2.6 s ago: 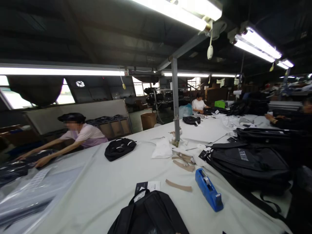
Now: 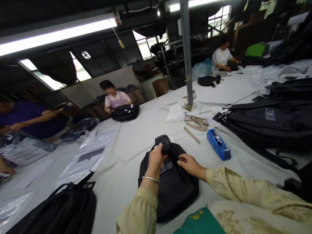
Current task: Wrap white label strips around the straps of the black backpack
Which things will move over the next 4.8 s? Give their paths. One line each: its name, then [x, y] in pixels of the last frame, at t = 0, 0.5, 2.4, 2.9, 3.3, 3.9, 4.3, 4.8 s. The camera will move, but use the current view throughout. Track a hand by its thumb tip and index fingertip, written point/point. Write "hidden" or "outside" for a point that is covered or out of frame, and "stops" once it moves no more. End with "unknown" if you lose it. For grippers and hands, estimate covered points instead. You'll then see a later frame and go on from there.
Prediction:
black backpack: [170, 181] [181, 166] hidden [171, 165] [168, 170] [162, 169] [156, 171] [153, 172]
white label strip with brown back: [192, 135] [192, 135] [182, 143] [184, 156] [186, 171] [172, 179] [174, 176] hidden
right hand: [177, 161]/[177, 158] [185, 162]/[181, 162] [187, 145]/[188, 147] [181, 173]/[184, 172] [184, 171]/[185, 172] [184, 169]/[184, 169] [173, 174]/[173, 174] [168, 182]/[169, 183]

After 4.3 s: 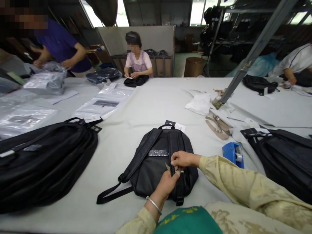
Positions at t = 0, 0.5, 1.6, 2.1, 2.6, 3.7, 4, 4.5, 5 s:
piece of clear tape: hidden hidden hidden hidden [243, 176] [179, 169] [180, 169] [180, 167] hidden
left hand: [180, 170]/[181, 172] [173, 168]/[173, 169] [172, 167]/[173, 168] [173, 169]/[174, 170] [173, 169]/[173, 170] [174, 170]/[176, 170] [176, 169]/[177, 168] [177, 169]/[180, 171] [178, 169]/[181, 173]
right hand: [172, 165]/[172, 164] [165, 172]/[165, 173] [202, 162]/[198, 158] [242, 168]/[241, 170] [246, 184]/[245, 186] [181, 171]/[182, 173] [184, 171]/[183, 170] [181, 171]/[182, 172] [180, 167]/[186, 170]

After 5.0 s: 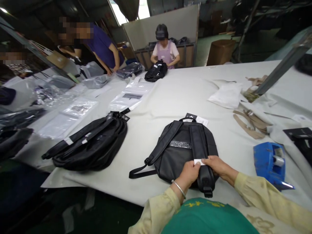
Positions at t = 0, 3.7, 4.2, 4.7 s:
black backpack: [185, 153] [174, 146] [176, 145] [185, 166]
white label strip with brown back: [199, 162] hidden hidden [217, 166]
left hand: [200, 161]/[202, 165] [171, 150]/[173, 152] [170, 147]/[172, 149] [163, 145]/[166, 148]

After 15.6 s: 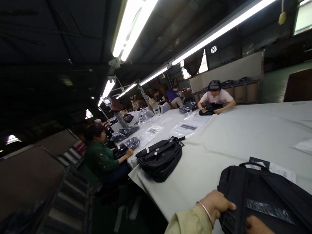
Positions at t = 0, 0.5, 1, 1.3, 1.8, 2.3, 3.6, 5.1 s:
black backpack: [263, 205] [286, 227] [283, 223] [279, 221] [273, 217] [272, 216] [272, 219] [273, 219]
white label strip with brown back: hidden hidden [248, 222] [242, 206] [225, 199] [230, 207] [232, 205] [226, 199]
left hand: [238, 213]/[236, 205] [233, 203]/[234, 202] [233, 207]/[233, 206] [233, 209]/[232, 209] [226, 201]/[227, 211] [225, 202]/[226, 212] [229, 203]/[225, 211] [225, 201]/[227, 210]

